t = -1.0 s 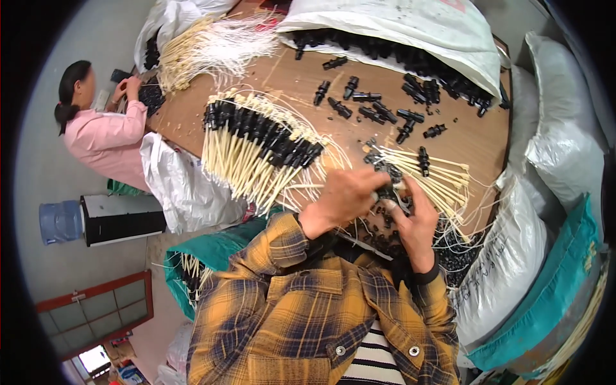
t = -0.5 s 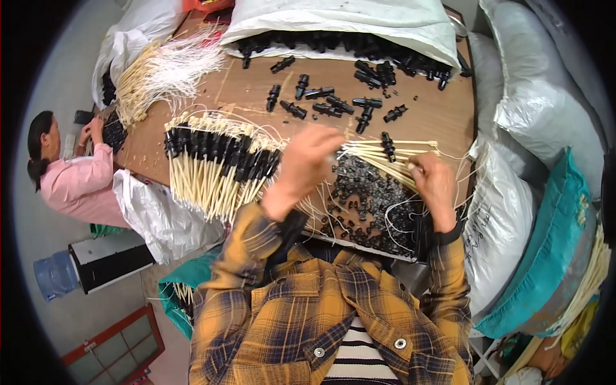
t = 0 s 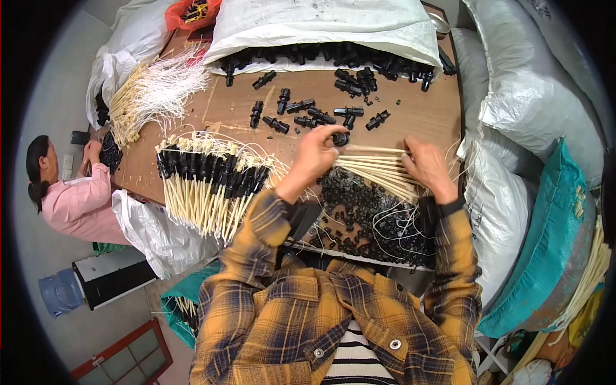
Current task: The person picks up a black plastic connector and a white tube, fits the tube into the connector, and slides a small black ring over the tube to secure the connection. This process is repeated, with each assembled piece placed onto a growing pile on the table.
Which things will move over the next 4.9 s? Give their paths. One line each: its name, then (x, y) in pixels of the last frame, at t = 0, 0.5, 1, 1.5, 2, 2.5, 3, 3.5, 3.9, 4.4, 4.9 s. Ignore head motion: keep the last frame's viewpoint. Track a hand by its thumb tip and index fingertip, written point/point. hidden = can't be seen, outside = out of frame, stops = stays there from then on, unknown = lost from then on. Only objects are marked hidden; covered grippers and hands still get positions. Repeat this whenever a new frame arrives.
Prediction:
black plastic connector: (339, 139) (307, 155) (309, 160) (323, 191) (333, 181) (330, 189) (335, 199) (349, 199) (356, 198) (346, 190) (343, 191)
cream tube with white string: hidden (359, 169) (362, 180) (365, 199) (345, 168) (310, 191) (302, 200) (321, 201) (327, 199) (299, 199) (292, 207)
small black ring: (297, 129) (297, 129) (297, 129) (297, 129) (297, 129) (297, 129) (297, 129) (297, 129) (291, 127) (343, 186) (340, 188)
left hand: (331, 151)/(345, 137) (310, 162)/(313, 138) (311, 168)/(321, 143) (310, 195)/(324, 180) (334, 186)/(338, 180) (316, 195)/(331, 181) (328, 204)/(344, 187) (307, 153)/(307, 148) (295, 129)/(296, 123) (346, 186)/(347, 179) (338, 186)/(340, 181)
right hand: (406, 153)/(406, 151) (389, 195)/(388, 185) (394, 207)/(393, 195) (378, 206)/(378, 198) (345, 208)/(350, 198) (353, 198)/(352, 190) (345, 206)/(343, 197) (358, 197)/(356, 193) (366, 195)/(364, 192) (353, 191)/(347, 189) (349, 193)/(349, 190)

